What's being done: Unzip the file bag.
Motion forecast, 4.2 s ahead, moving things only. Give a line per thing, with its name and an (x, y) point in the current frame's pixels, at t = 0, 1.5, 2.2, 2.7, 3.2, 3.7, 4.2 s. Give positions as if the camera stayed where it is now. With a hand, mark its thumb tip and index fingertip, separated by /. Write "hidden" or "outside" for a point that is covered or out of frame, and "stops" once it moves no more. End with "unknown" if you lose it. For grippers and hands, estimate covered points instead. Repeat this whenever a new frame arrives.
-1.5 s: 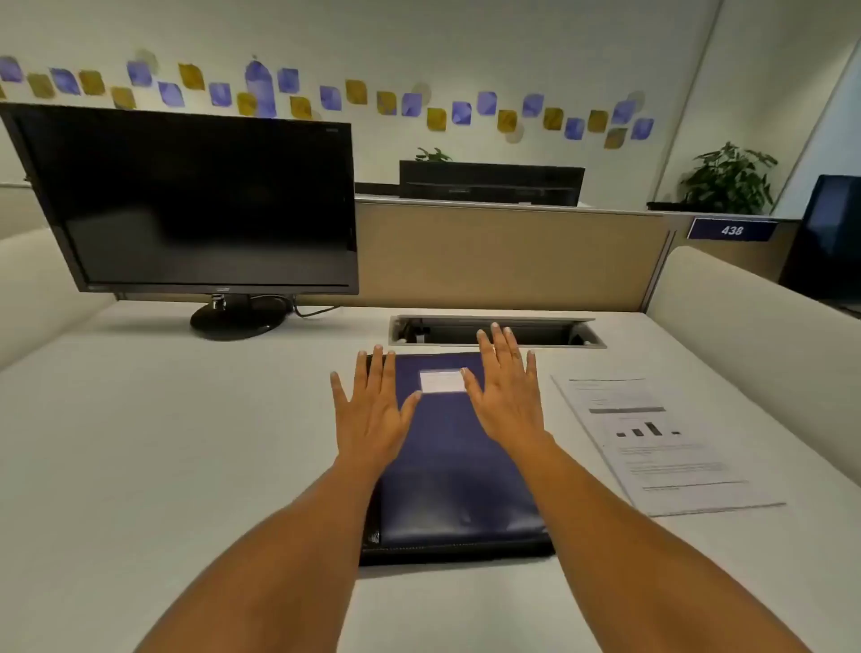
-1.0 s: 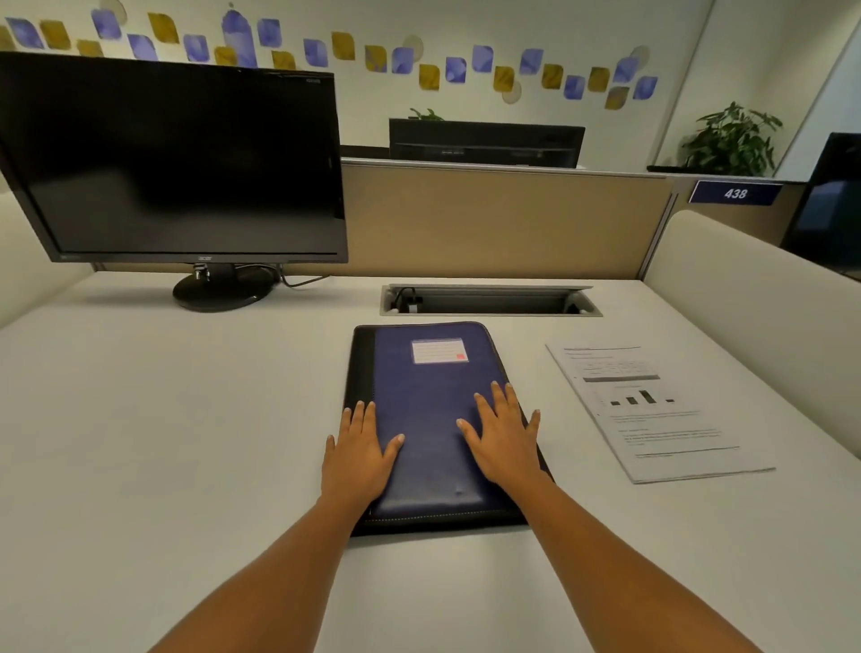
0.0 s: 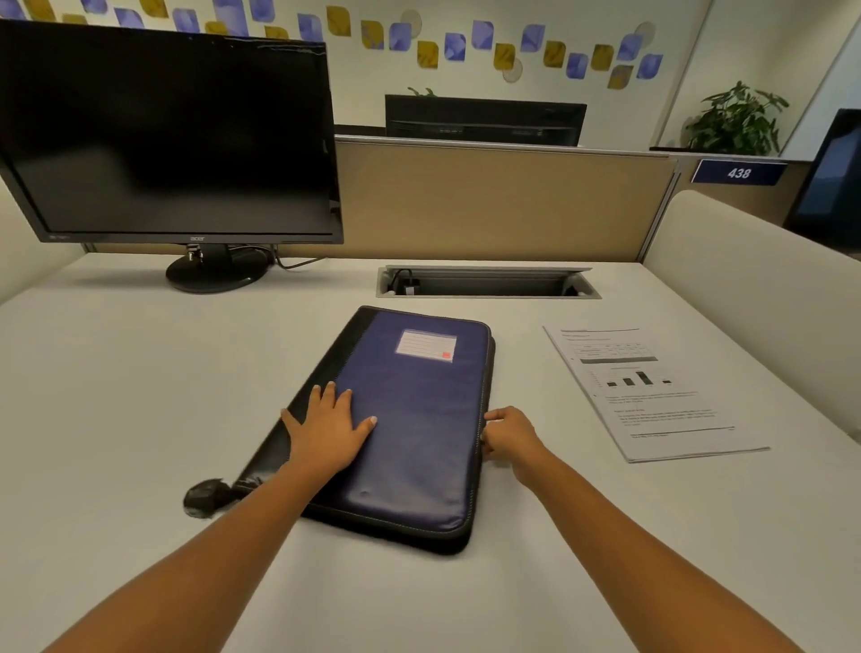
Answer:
blue zippered file bag with black trim: (390, 408) (343, 407) stops
left hand: (374, 413)/(348, 384) (320, 487)/(370, 441) (463, 473)/(430, 395) (460, 467)/(430, 396) stops
right hand: (483, 431)/(482, 420) (475, 409)/(481, 416) (484, 385)/(482, 383) (455, 352)/(466, 339) (468, 345)/(462, 345) (473, 365)/(470, 363) (462, 358)/(461, 350)

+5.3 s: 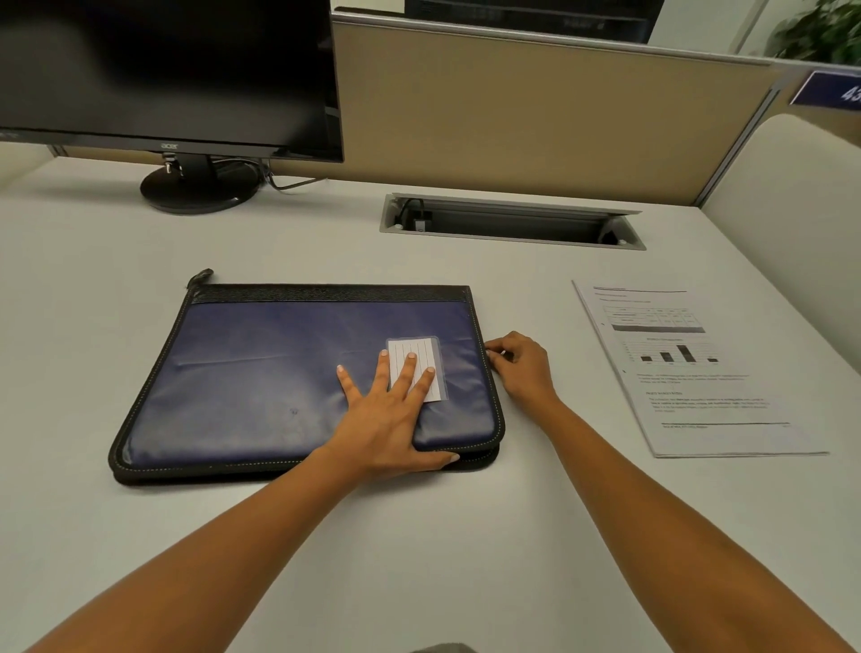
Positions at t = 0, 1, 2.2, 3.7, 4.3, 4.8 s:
blue zippered file bag with black trim: (318, 370) (314, 378) (341, 373) (341, 375) (390, 371) (395, 371)
left hand: (459, 454)/(432, 359) (466, 465)/(432, 362) (415, 427)/(399, 375) (417, 427)/(403, 375) (403, 509)/(434, 405) (361, 531)/(416, 424)
right hand: (490, 350)/(483, 345) (500, 447)/(497, 443) (534, 405)/(532, 399) (434, 431)/(440, 429) (525, 381)/(526, 383) (527, 378)/(528, 384)

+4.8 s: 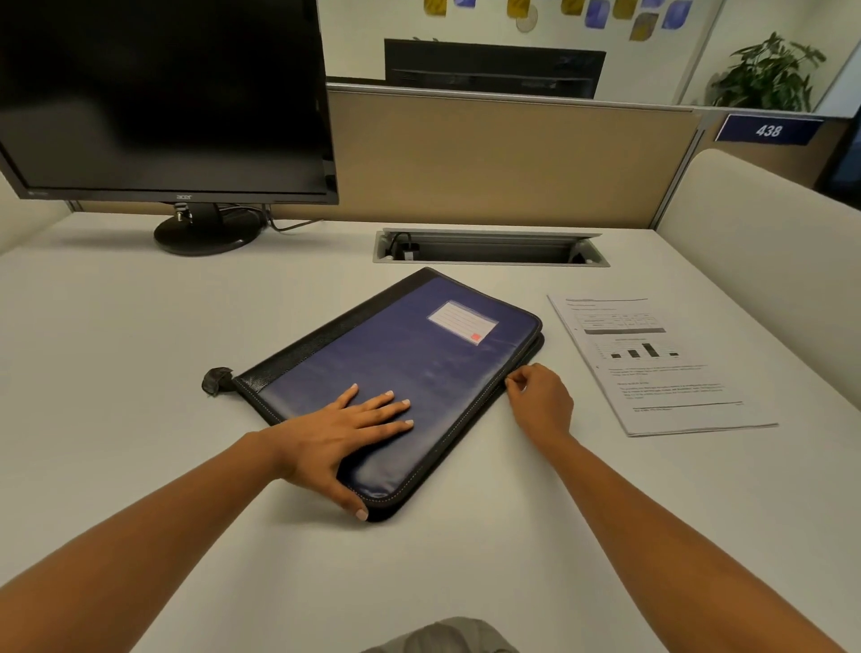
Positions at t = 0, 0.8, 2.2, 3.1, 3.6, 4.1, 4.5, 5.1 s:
blue zippered file bag with black trim: (396, 373) (395, 364) (393, 348) (384, 339) (399, 334) stops
left hand: (373, 510)/(417, 415) (404, 494)/(428, 404) (445, 460)/(438, 378) (423, 435)/(423, 373) (426, 409)/(415, 366) (429, 408)/(418, 366) (428, 406)/(419, 366) (411, 388)/(406, 388)
right hand: (511, 376)/(513, 382) (487, 395)/(486, 398) (470, 425)/(468, 430) (474, 428)/(475, 436) (508, 413)/(507, 417) (476, 422)/(475, 426) (423, 430)/(421, 432) (404, 432)/(406, 428)

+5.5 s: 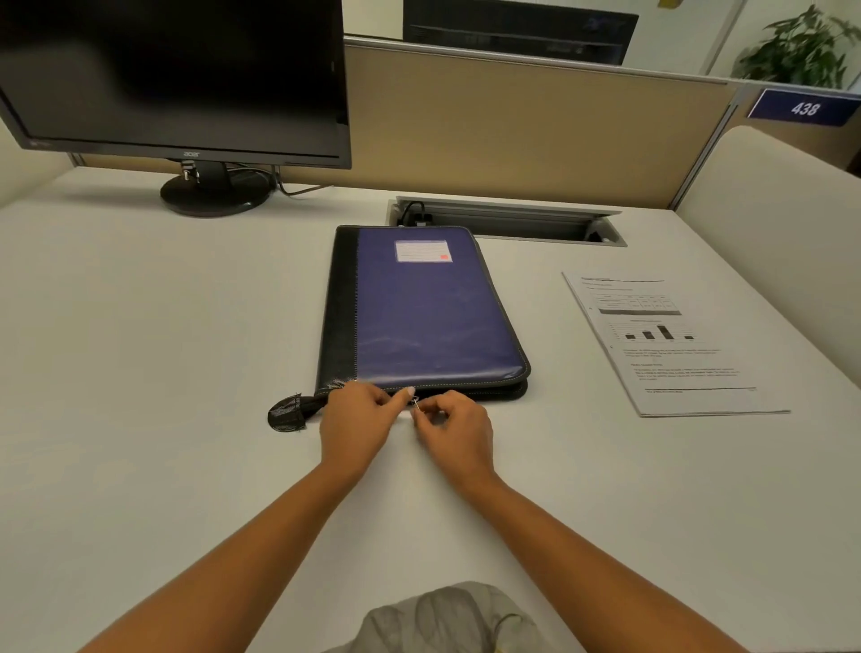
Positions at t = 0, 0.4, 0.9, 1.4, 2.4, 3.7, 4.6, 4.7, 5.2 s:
left hand: (408, 382)/(395, 414) (412, 398)/(411, 421) (406, 397)/(397, 423) (387, 402)/(383, 425) (324, 406)/(320, 430) (333, 402)/(314, 415) (323, 409)/(313, 433) (323, 408)/(313, 433) (328, 419)/(322, 428)
right hand: (415, 404)/(418, 401) (435, 407)/(428, 402) (506, 353)/(522, 370) (503, 362)/(520, 381) (507, 364)/(521, 378) (508, 363)/(520, 378) (507, 364)/(523, 379) (507, 365)/(522, 378) (503, 363)/(509, 384)

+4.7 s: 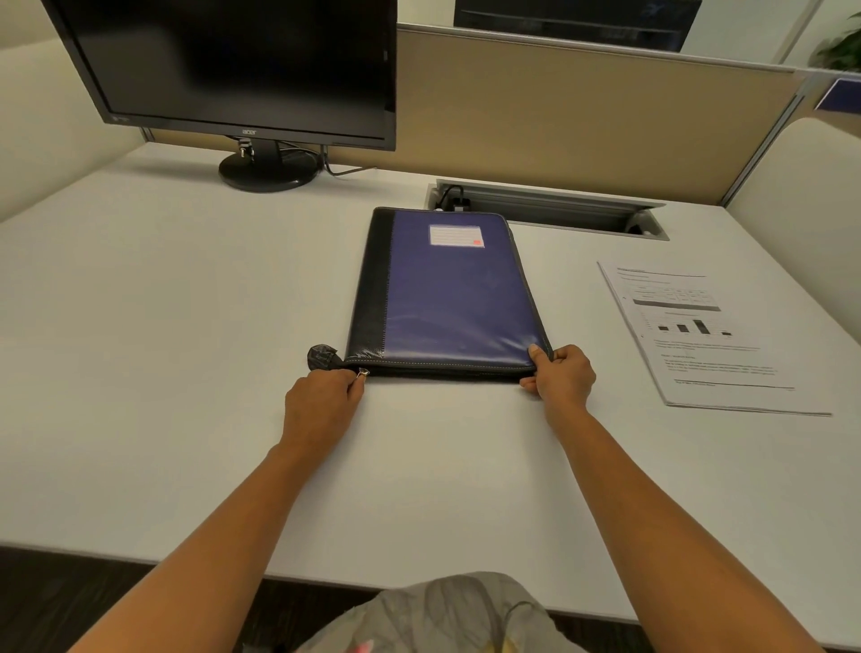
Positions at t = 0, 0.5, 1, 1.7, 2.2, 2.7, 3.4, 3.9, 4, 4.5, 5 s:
blue zippered file bag with black trim: (445, 285) (440, 285) (440, 286) (437, 288) (437, 289) (442, 288) (469, 287) stops
left hand: (357, 368)/(346, 391) (360, 379)/(354, 388) (375, 375)/(372, 391) (365, 376)/(356, 396) (364, 374)/(355, 398) (365, 370)/(352, 359) (427, 381)/(417, 350) (422, 402)/(417, 354) (423, 402)/(418, 355) (421, 404)/(419, 355) (418, 407)/(421, 358)
right hand: (534, 344)/(548, 357) (530, 341)/(535, 363) (529, 341)/(541, 369) (528, 344)/(541, 366) (527, 343)/(541, 366) (549, 338)/(552, 359) (435, 387)/(466, 391) (441, 386)/(468, 388) (444, 385)/(467, 389) (464, 381)/(470, 390) (486, 373)/(489, 392)

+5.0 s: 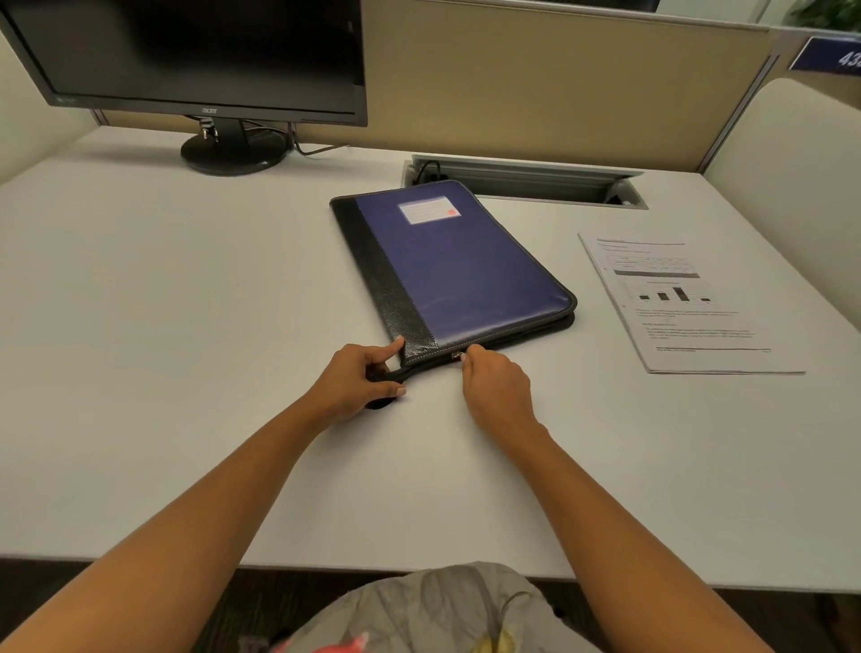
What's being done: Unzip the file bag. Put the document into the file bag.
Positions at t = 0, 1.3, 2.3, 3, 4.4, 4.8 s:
blue zippered file bag with black trim: (447, 265) (452, 266) (452, 268) (435, 270) (391, 256) (342, 264)
left hand: (403, 390)/(404, 340) (404, 369)/(410, 330) (408, 379)/(412, 334) (323, 375)/(339, 334) (321, 212)/(322, 210) (168, 251)/(124, 251)
right hand: (470, 351)/(474, 370) (479, 352)/(486, 372) (411, 383)/(419, 392) (477, 345)/(487, 365) (443, 324)/(463, 296) (467, 328)/(466, 301)

